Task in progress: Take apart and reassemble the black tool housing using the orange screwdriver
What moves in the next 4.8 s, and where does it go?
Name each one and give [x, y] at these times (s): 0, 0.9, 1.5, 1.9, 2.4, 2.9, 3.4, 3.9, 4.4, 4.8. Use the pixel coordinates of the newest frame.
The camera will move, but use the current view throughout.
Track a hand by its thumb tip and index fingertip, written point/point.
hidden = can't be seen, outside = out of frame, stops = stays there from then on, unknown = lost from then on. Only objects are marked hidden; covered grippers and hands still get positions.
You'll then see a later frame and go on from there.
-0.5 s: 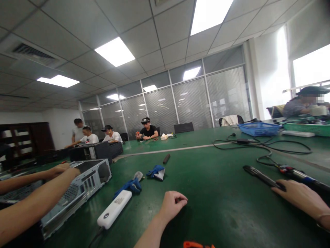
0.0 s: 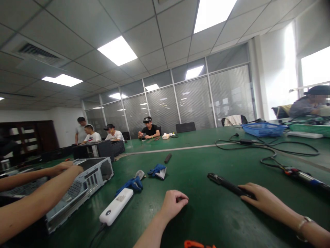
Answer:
black plastic housing cover: [231, 187] [211, 205] [212, 210] [212, 210] [212, 212] [211, 212] [210, 209] [203, 191] [199, 190] [199, 190]
black corded electric screwdriver body: [316, 183] [316, 183] [316, 183] [275, 183] [248, 183] [208, 192] [208, 191] [205, 194] [203, 195] [201, 196]
left hand: [188, 200]/[190, 200] [195, 214]/[193, 193] [198, 222]/[197, 206] [198, 222]/[197, 206] [198, 222]/[196, 206] [198, 224]/[197, 206] [197, 222]/[198, 203] [190, 200]/[191, 186] [181, 194]/[183, 183] [181, 195]/[185, 184]
right hand: [242, 196]/[236, 188] [232, 213]/[221, 201] [246, 184]/[242, 170] unknown

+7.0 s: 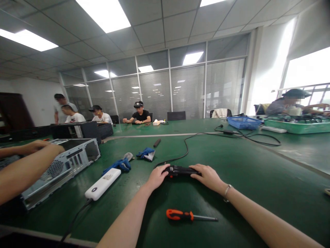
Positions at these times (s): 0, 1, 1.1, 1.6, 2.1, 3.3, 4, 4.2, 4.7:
black plastic housing cover: [185, 170] [187, 175] [187, 176] [186, 178] [185, 178] [189, 180] stops
black corded electric screwdriver body: [189, 174] [193, 179] stops
orange and black screwdriver: [188, 216] [188, 216] [188, 216] [188, 216] [186, 166] [186, 176] [184, 176] [185, 175] [182, 172]
left hand: [167, 173]/[171, 165] [172, 177]/[176, 171] [173, 179]/[176, 172] [174, 185]/[176, 176] [176, 186]/[176, 175] [178, 187]/[179, 175] stops
right hand: [192, 174]/[189, 167] [198, 180]/[193, 173] [198, 181]/[193, 173] [189, 180]/[189, 173] [182, 173]/[181, 160] [186, 180]/[180, 168] [185, 180]/[178, 167] [186, 179]/[181, 162] [186, 178]/[179, 163]

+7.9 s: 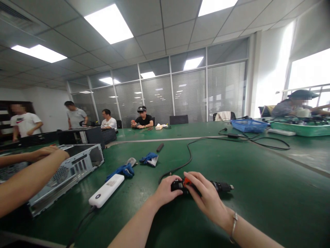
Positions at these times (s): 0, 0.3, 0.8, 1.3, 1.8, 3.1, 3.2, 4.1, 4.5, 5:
orange and black screwdriver: [187, 182] [188, 183] [189, 182] [189, 181] [190, 180] [200, 171] [199, 170] [194, 173] [192, 173] [191, 174]
left hand: [183, 194]/[183, 182] [183, 193]/[183, 182] [183, 195]/[184, 182] [183, 194]/[184, 181] [183, 194]/[184, 181] [189, 200]/[190, 183] stops
right hand: [191, 187]/[184, 174] [190, 187]/[184, 176] [192, 187]/[185, 174] [192, 187]/[186, 172] [192, 188]/[186, 172] [199, 174]/[201, 158] [198, 174]/[198, 159] [195, 176]/[190, 162] [194, 178]/[190, 164] [195, 180]/[188, 166]

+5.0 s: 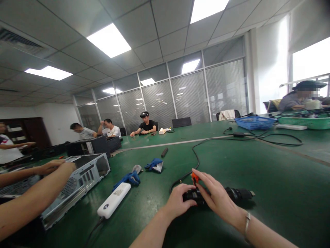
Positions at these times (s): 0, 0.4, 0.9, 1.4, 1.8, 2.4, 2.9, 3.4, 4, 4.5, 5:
black plastic housing cover: [201, 196] [202, 196] [203, 195] [202, 195] [203, 195] [221, 193] [217, 196] [221, 195] stops
black corded electric screwdriver body: [210, 196] [210, 196] [211, 196] [210, 195] [212, 197] [227, 195] stops
orange and black screwdriver: [195, 179] [195, 179] [197, 180] [198, 178] [199, 180] [190, 184] [185, 190] [189, 191] [185, 190] stops
left hand: [197, 206]/[197, 189] [198, 206]/[198, 191] [198, 206]/[198, 191] [193, 207]/[191, 188] [193, 206]/[193, 190] [197, 205]/[195, 199] [194, 202]/[195, 197] [193, 202]/[194, 200] [195, 202]/[195, 197] [193, 200]/[195, 196] [192, 200]/[195, 196]
right hand: [201, 185]/[192, 171] [200, 185]/[192, 171] [199, 186]/[193, 171] [199, 184]/[194, 169] [202, 186]/[197, 172] [194, 190]/[186, 178] [192, 196]/[181, 185] [190, 195]/[183, 184] [193, 193]/[180, 184] [192, 196]/[180, 186] [190, 197]/[180, 186]

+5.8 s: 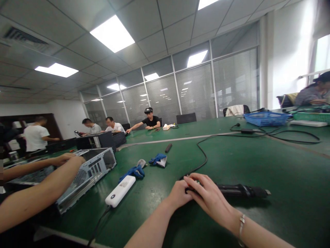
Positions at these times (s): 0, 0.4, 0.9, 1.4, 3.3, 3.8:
black plastic housing cover: [223, 189] [223, 190] [224, 190] [216, 190] [320, 169] [317, 168]
black corded electric screwdriver body: [229, 192] [229, 192] [230, 192] [226, 192] [329, 174] [326, 173]
orange and black screwdriver: [190, 187] [191, 186] [193, 185] [201, 216] [214, 222] [214, 222]
left hand: [195, 194]/[198, 189] [195, 194]/[199, 188] [197, 196]/[198, 192] [199, 199]/[199, 183] [188, 187]/[191, 182] [188, 188]/[191, 182]
right hand: [195, 190]/[183, 178] [195, 190]/[184, 179] [200, 191]/[189, 181] [207, 220]/[189, 211] [314, 171]/outside [316, 171]/[327, 179]

